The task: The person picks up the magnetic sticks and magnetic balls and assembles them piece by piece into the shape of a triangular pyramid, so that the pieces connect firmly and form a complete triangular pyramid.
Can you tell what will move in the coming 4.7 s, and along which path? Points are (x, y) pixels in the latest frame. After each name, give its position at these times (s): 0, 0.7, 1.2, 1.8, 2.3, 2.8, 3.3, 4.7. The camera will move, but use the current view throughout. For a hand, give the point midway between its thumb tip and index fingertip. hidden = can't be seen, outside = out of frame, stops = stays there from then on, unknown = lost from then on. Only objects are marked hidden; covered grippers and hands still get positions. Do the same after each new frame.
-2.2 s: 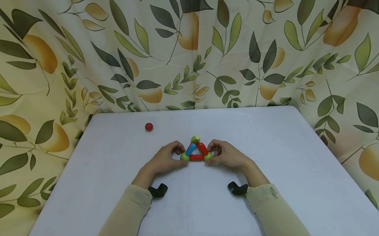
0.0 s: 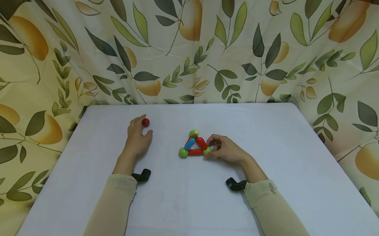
red magnetic ball: (146, 123) (147, 127) (148, 130) (156, 130) (174, 132) (182, 132) (200, 134) (198, 137)
left hand: (155, 122) (154, 126) (157, 130) (166, 129) (185, 132) (193, 132) (210, 133) (209, 138)

